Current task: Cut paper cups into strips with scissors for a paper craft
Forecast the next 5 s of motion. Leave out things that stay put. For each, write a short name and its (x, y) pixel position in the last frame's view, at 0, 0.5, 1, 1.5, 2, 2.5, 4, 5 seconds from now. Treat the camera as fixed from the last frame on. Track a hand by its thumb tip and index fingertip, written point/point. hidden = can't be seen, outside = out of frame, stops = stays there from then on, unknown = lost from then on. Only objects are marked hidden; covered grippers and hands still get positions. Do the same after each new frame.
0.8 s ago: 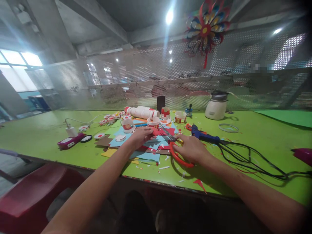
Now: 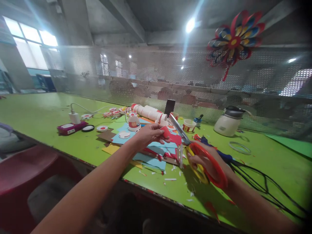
scissors with red and yellow handles: (190, 146) (195, 147) (202, 146) (202, 146) (211, 141) (195, 148) (197, 141) (196, 143)
small red paper piece: (165, 133) (165, 131) (179, 147) (183, 152) (191, 138) (172, 122) (184, 116) (183, 115)
left hand: (167, 131)/(167, 133) (168, 135)/(167, 131) (177, 151)/(176, 144) (184, 144)/(185, 145) (194, 136)/(192, 137) (172, 120)/(171, 121) (186, 113)/(188, 113) (186, 112)/(189, 112)
right hand: (190, 156)/(193, 156) (185, 145)/(188, 144) (190, 149)/(188, 147) (190, 149)/(189, 140) (199, 139)/(199, 134) (192, 147)/(184, 151) (196, 142)/(185, 142) (195, 146)/(186, 142)

